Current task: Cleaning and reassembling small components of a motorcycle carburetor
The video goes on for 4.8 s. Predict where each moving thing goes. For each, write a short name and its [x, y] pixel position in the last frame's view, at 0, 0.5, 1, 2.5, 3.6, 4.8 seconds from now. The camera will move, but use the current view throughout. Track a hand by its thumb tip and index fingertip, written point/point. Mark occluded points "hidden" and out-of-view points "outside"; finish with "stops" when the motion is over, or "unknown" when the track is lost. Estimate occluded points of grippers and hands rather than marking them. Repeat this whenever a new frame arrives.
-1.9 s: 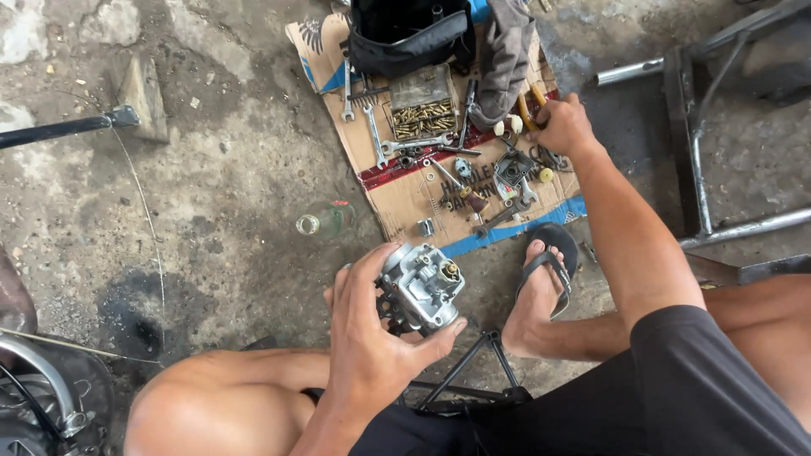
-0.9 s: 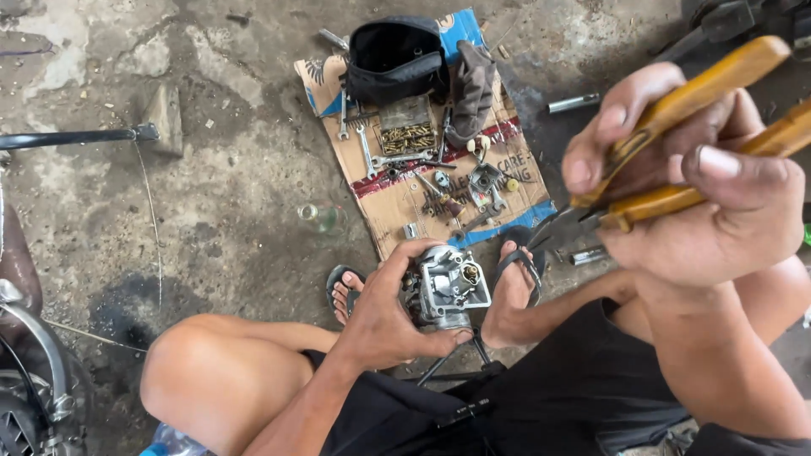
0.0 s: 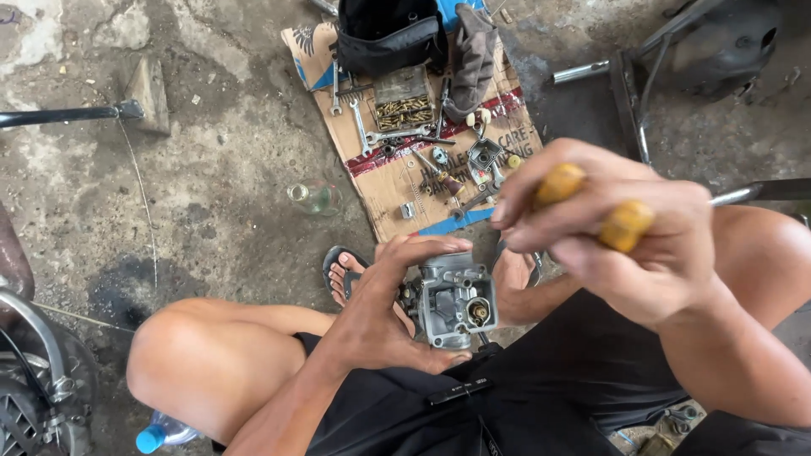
silver carburetor body: [452, 301] [426, 284] [445, 289] [470, 310] [474, 305] [391, 219]
yellow-handled pliers: [577, 213] [490, 258] [614, 206] [630, 248] [632, 263] [558, 46]
left hand: [466, 358]/[454, 251] [461, 330]/[424, 247] [467, 338]/[431, 246] [468, 368]/[478, 260] [476, 361]/[478, 259] [419, 263]/[370, 194]
right hand: [555, 245]/[519, 244] [460, 316]/[464, 302] [603, 225]/[566, 241] [638, 300]/[657, 275] [663, 288]/[627, 204] outside

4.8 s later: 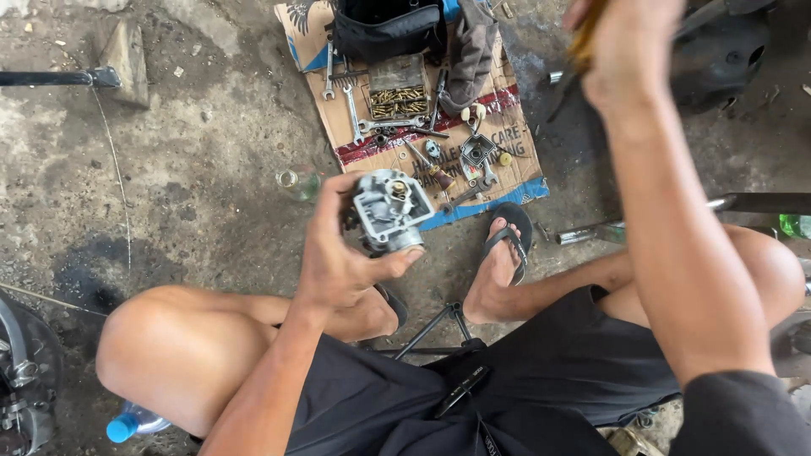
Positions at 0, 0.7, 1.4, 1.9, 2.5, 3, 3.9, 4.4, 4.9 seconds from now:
silver carburetor body: [389, 213] [380, 188] [396, 217] [409, 263] [411, 269] [409, 269] [404, 265] [377, 231] [346, 209]
yellow-handled pliers: [580, 51] [516, 143] [497, 155] stops
left hand: [415, 259]/[368, 186] [413, 228]/[355, 159] [432, 266]/[370, 178] [443, 317]/[379, 222] [446, 323]/[381, 228] [442, 325]/[374, 225] [440, 321]/[374, 214] [405, 287]/[352, 198] [311, 217]/[329, 187]
right hand: outside/[590, 1] [501, 138]/[526, 114] [510, 27]/[510, 2] [500, 210]/[479, 148] [497, 226]/[462, 183] [473, 283]/[444, 220] [465, 279]/[433, 218] [582, 49]/[565, 32] [501, 69]/[497, 62]

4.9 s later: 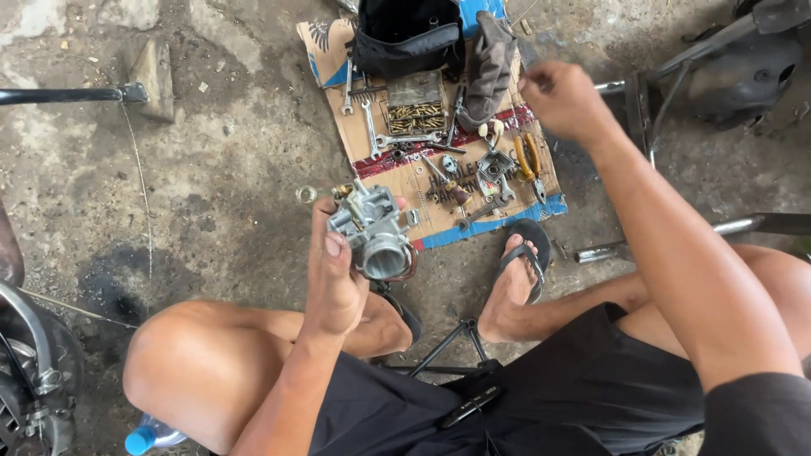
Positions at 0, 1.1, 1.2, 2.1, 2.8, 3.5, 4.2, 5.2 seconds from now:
silver carburetor body: [371, 231] [363, 198] [362, 200] [367, 218] [361, 224] [367, 219] [357, 222] [369, 241]
gray work glove used as a rag: [488, 71] [535, 53] [463, 145] [447, 238] [438, 260] [448, 254] [437, 265] [424, 275]
left hand: [338, 239]/[354, 207] [353, 213]/[329, 172] [355, 219]/[327, 174] [372, 231]/[332, 193] [396, 241]/[326, 198] [376, 239]/[331, 197] [399, 245]/[321, 202] [370, 253]/[329, 230]
right hand: [523, 89]/[519, 81] outside [486, 96]/[478, 67] [435, 224]/[425, 216] [418, 238]/[402, 233] [426, 238]/[436, 229] [418, 241]/[434, 200] [422, 245]/[399, 237]

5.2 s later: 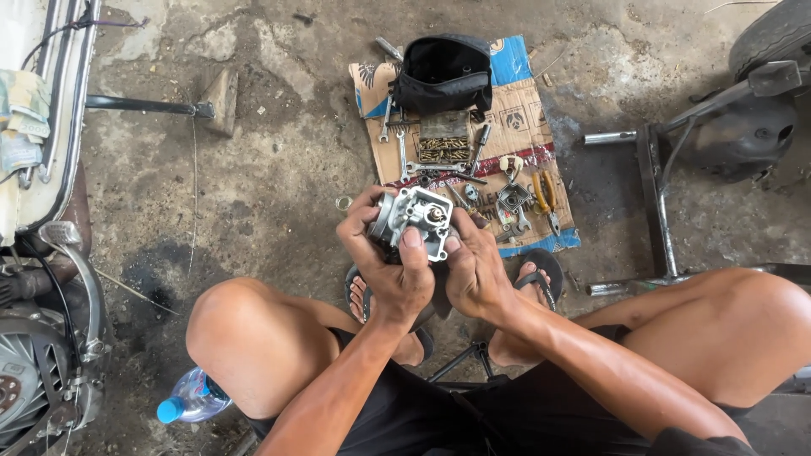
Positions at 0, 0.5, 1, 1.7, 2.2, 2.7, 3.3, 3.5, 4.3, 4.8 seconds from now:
silver carburetor body: [413, 223] [409, 220] [398, 211] [409, 211] [399, 218] [400, 215] [412, 218] [416, 225] [406, 220] [413, 217]
gray work glove used as a rag: [446, 279] [444, 247] [478, 235] [451, 221] [463, 227] [442, 247] [455, 240] [461, 246] [487, 249] [468, 257]
left hand: [414, 231]/[381, 213] [392, 222]/[375, 206] [378, 201]/[374, 195] [411, 197]/[385, 183] [378, 183]/[387, 193] [383, 186]/[385, 187] [394, 201]/[395, 198] [379, 194]/[406, 200] [360, 188]/[431, 199] [407, 203]/[416, 203]
right hand: [451, 242]/[430, 236] [435, 255]/[427, 224] [469, 257]/[475, 206] [451, 229]/[444, 211] [441, 242]/[435, 250] [457, 220]/[435, 185] [443, 244]/[439, 195] [453, 231]/[442, 203] [492, 199]/[505, 187] [455, 235]/[437, 220]

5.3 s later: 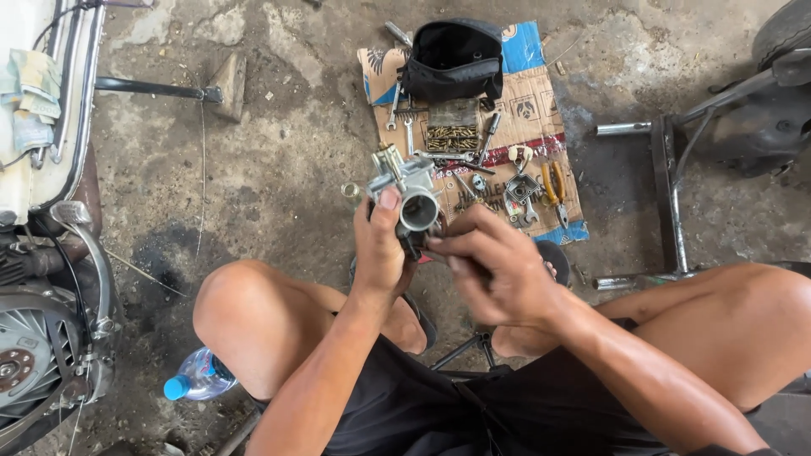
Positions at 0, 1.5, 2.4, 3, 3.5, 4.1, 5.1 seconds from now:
silver carburetor body: [407, 196] [412, 209] [412, 215] [426, 215] [419, 206] [418, 201] [397, 190]
gray work glove used as a rag: [464, 257] [482, 277] [480, 288] [493, 248] [490, 269] [473, 246] [482, 251]
left hand: [391, 188]/[410, 190] [388, 215]/[407, 175] [396, 241]/[402, 170] [404, 239]/[427, 178] [393, 215]/[420, 175] [435, 218]/[397, 177] [375, 194]/[400, 166]
right hand: [453, 251]/[434, 249] [461, 230]/[457, 223] [471, 239]/[464, 232] [481, 254]/[460, 251] [466, 241]/[466, 232] [458, 226]/[451, 217] [450, 244]/[472, 226]

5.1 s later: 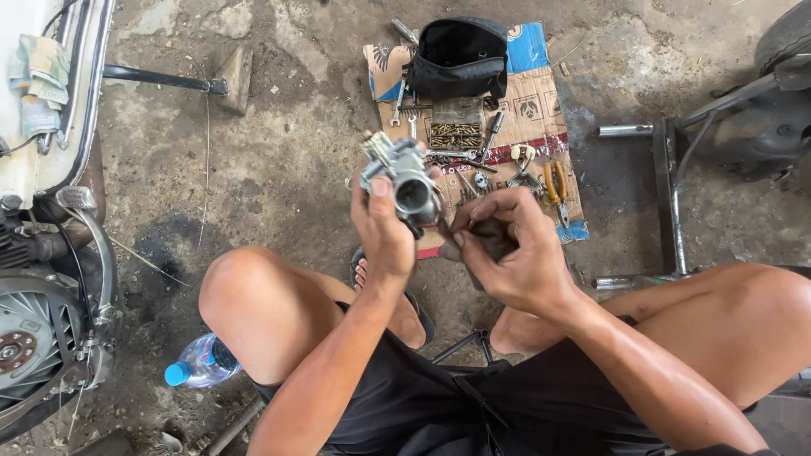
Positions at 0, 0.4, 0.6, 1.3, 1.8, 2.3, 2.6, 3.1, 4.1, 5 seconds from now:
silver carburetor body: [403, 181] [406, 179] [412, 181] [424, 187] [414, 183] [428, 198] [445, 204] [438, 200] [459, 205] [455, 204]
gray work glove used as a rag: [484, 243] [468, 246] [459, 230] [453, 254] [501, 245] [522, 229] [499, 246] [512, 222] [521, 229] [498, 237]
left hand: [382, 183]/[406, 158] [390, 190]/[385, 160] [407, 185]/[392, 161] [440, 183]/[411, 165] [401, 179]/[407, 166] [406, 196]/[431, 158] [430, 210]/[443, 167] [415, 195]/[446, 163] [461, 213]/[450, 175] [456, 204]/[438, 180]
right hand: [453, 236]/[476, 218] [464, 214]/[455, 207] [460, 227]/[445, 221] [463, 231]/[453, 230] [524, 196]/[511, 189] [517, 195]/[522, 182] [499, 215]/[495, 201] [524, 190]/[511, 193] [504, 213]/[483, 216] [500, 218]/[483, 201]

